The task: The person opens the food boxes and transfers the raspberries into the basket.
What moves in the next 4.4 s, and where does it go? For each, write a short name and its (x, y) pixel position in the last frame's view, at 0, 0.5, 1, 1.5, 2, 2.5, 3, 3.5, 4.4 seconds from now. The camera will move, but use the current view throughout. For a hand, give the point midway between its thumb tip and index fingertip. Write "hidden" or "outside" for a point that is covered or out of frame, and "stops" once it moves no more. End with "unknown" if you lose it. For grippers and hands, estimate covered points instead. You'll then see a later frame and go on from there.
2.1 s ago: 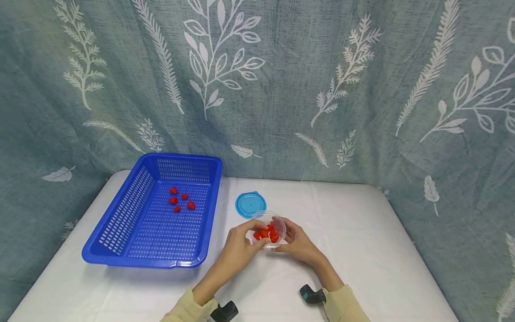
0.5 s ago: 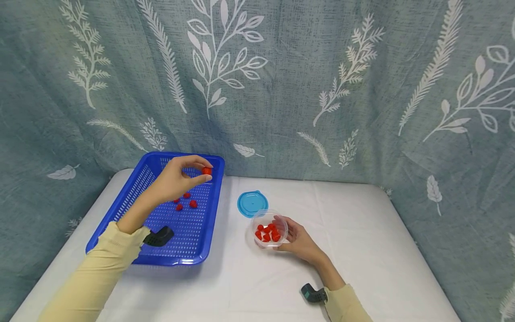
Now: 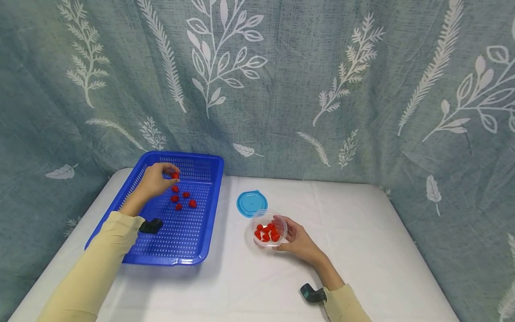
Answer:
red raspberry: (175, 175) (166, 195) stops
left hand: (188, 176) (176, 197) (177, 197) (174, 196) (175, 189) (194, 190) (229, 206) (260, 230) (277, 227)

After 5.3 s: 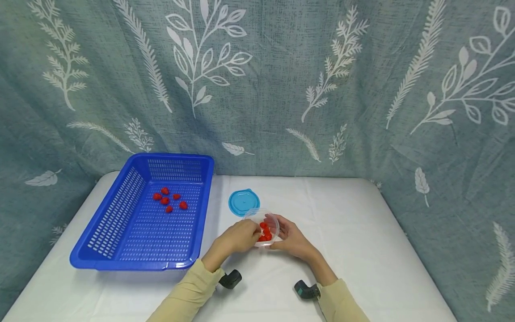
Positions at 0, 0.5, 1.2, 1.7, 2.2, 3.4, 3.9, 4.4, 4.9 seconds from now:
red raspberry: hidden hidden (261, 228) (256, 228) (255, 229) (211, 211) (193, 192) (179, 188) (176, 193)
left hand: (265, 235) (267, 233) (271, 233) (267, 227) (266, 227) (225, 211) (205, 194) (192, 190) (188, 195)

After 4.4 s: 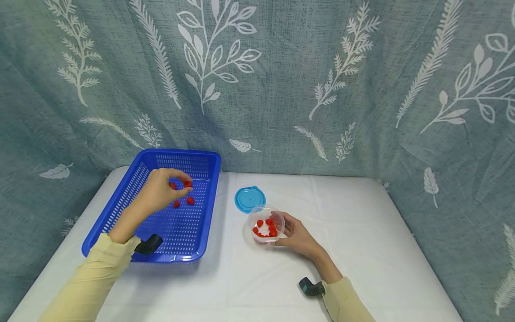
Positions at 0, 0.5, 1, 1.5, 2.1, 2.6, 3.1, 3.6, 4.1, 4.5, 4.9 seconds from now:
red raspberry: (188, 183) (184, 189) (186, 206) (186, 207) (185, 214) stops
left hand: (200, 186) (195, 191) (197, 209) (197, 209) (200, 197) (228, 202) (261, 226) (269, 221) (273, 224) stops

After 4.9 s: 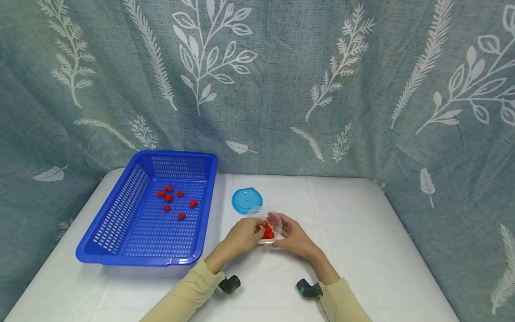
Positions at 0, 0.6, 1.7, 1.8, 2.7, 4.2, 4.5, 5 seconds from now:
red raspberry: hidden hidden hidden hidden (262, 229) (250, 223) (242, 219) (224, 216)
left hand: (271, 226) (270, 229) (270, 232) (270, 231) (273, 230) (260, 222) (252, 219) (233, 217)

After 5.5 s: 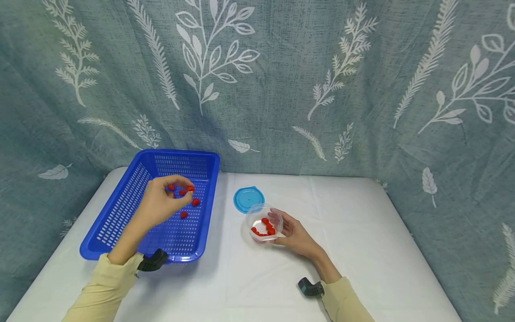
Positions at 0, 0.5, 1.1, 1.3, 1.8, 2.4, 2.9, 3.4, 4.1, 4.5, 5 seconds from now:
red raspberry: (190, 189) (184, 186) (185, 199) (185, 199) (186, 205) stops
left hand: (201, 192) (195, 188) (194, 201) (195, 201) (195, 192) (209, 178) (259, 217) (270, 217) stops

